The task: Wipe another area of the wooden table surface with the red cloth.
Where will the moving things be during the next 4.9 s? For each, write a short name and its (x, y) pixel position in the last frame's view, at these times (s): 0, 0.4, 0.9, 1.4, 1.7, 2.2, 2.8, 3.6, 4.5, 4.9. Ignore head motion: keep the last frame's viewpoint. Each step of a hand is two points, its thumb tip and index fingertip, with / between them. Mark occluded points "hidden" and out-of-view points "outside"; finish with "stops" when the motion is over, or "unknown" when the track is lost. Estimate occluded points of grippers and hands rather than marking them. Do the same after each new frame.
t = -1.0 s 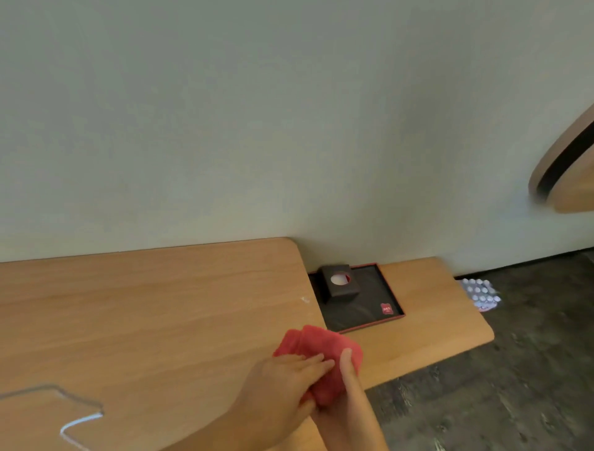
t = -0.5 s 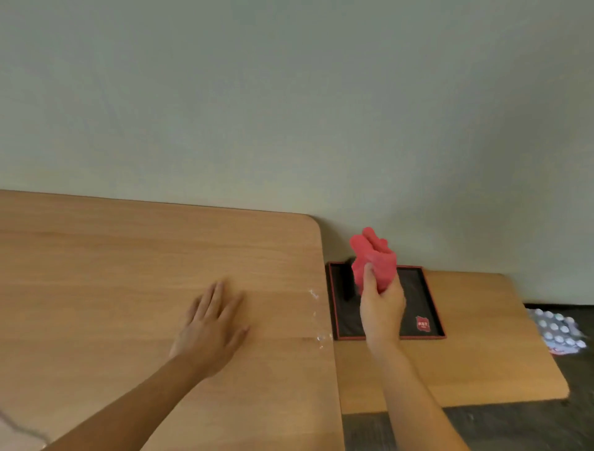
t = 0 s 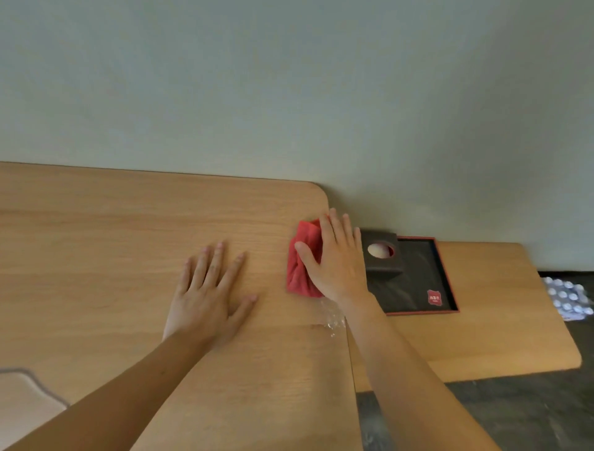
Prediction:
red cloth: (307, 259) (311, 285) (311, 351) (307, 264) (307, 235) (335, 373) (314, 297) (296, 306) (302, 239) (308, 320)
right hand: (299, 242)/(325, 212) (299, 288)/(330, 255) (287, 360)/(332, 316) (294, 265)/(327, 237) (297, 231)/(317, 215) (334, 362)/(345, 343) (305, 293)/(328, 268) (277, 315)/(300, 282) (289, 242)/(306, 219) (283, 335)/(307, 295)

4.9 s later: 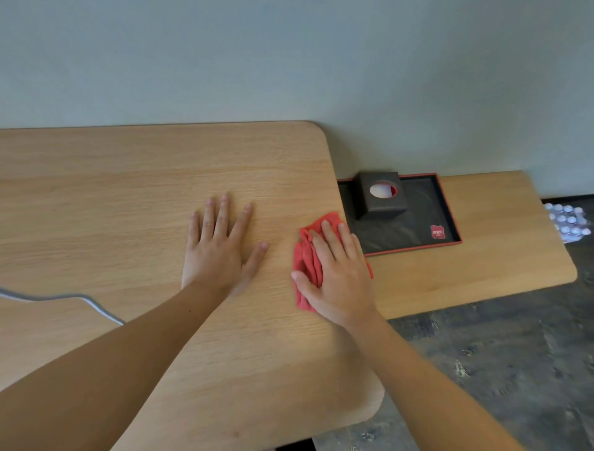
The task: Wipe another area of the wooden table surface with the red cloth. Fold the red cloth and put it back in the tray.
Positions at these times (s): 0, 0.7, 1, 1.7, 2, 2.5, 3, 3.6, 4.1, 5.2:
red cloth: (318, 257) (326, 267) (314, 216) (375, 237) (433, 277) (548, 429) outside outside (586, 228) (422, 202)
left hand: (263, 239)/(244, 204) (265, 241)/(245, 205) (264, 242)/(246, 206) (264, 241)/(249, 217) (446, 296)/(414, 299) outside/(568, 428) outside outside (563, 220)/(575, 207) (424, 213)/(420, 188)
right hand: (296, 272)/(315, 234) (311, 274)/(326, 237) (305, 218)/(321, 189) (382, 210)/(374, 223) (458, 229)/(394, 244) outside/(519, 332) outside outside (587, 232)/outside (422, 224)/(425, 190)

